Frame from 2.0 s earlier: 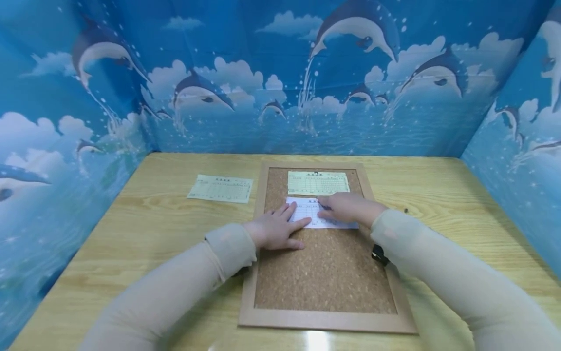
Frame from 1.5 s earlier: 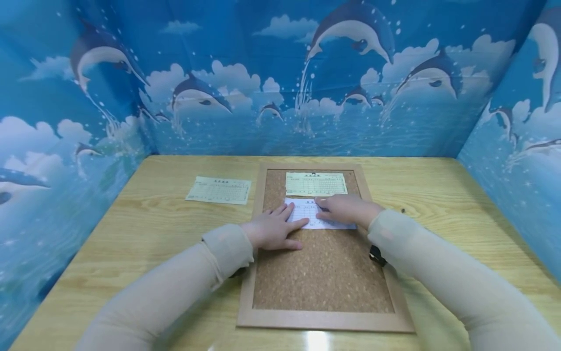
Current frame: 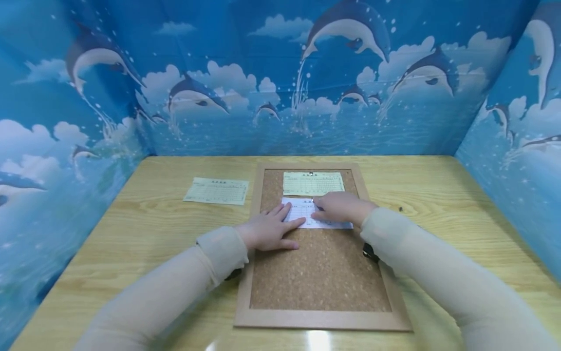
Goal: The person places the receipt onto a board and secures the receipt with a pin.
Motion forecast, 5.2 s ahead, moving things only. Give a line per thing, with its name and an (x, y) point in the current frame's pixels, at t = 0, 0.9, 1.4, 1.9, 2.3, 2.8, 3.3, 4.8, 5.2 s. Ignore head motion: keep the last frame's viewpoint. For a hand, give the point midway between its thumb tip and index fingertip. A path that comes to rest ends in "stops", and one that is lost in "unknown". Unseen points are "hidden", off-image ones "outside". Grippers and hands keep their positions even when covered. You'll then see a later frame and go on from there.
pale green paper receipt: (216, 191) (216, 191) (216, 191) (216, 191) (218, 192) (217, 195) (214, 197) (214, 196) (223, 201)
right hand: (312, 210) (312, 217) (311, 216) (310, 214) (310, 214) (301, 204) (267, 201) (246, 194) (255, 200)

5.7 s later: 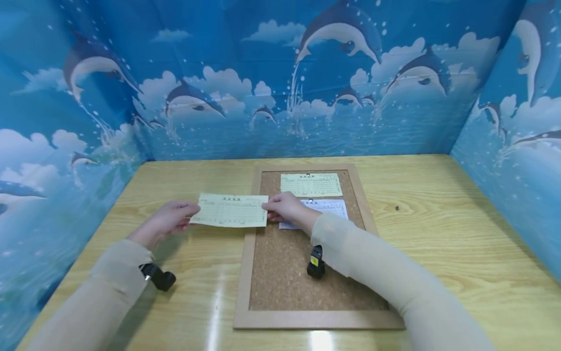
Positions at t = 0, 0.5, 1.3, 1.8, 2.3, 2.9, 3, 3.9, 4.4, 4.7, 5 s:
pale green paper receipt: (231, 211) (242, 214) (264, 217) (275, 220) (288, 222) (301, 227) (302, 227) (310, 237) (313, 244) (313, 250) (314, 250)
left hand: (198, 208) (209, 213) (230, 221) (239, 225) (252, 227) (264, 231) (266, 232) (273, 240) (275, 247) (276, 252) (274, 252)
right hand: (261, 209) (275, 209) (297, 212) (308, 216) (319, 217) (332, 220) (334, 221) (342, 230) (346, 237) (348, 241) (350, 243)

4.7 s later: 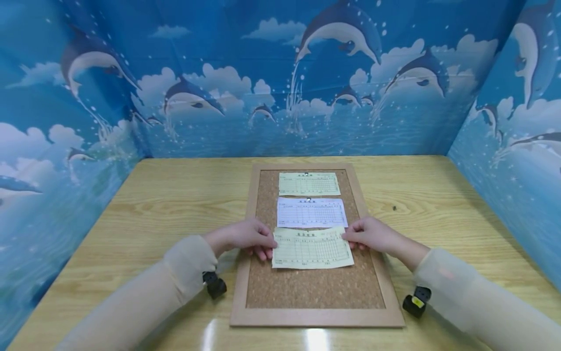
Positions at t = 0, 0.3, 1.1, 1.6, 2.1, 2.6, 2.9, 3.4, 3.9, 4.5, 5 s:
left hand: (274, 250) (272, 250) (288, 274) (288, 274) unknown
right hand: (346, 240) (348, 243) (335, 259) (337, 259) (348, 238) (368, 220) (376, 216) (393, 211) (394, 208) (397, 207) (392, 211)

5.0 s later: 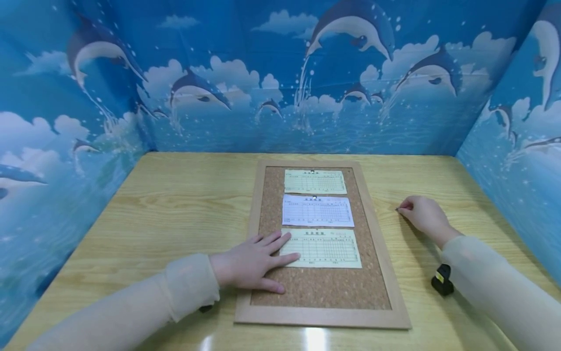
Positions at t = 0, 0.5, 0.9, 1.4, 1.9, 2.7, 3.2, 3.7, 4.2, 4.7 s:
small metal thumbtack: (397, 210) (396, 208) (394, 205) (389, 205) (389, 204) (389, 203) (388, 203) (383, 203) (372, 205) (359, 210)
right hand: (399, 211) (398, 212) (394, 210) (391, 207) (389, 206) (390, 204) (388, 203) (384, 204) (374, 206) (360, 211)

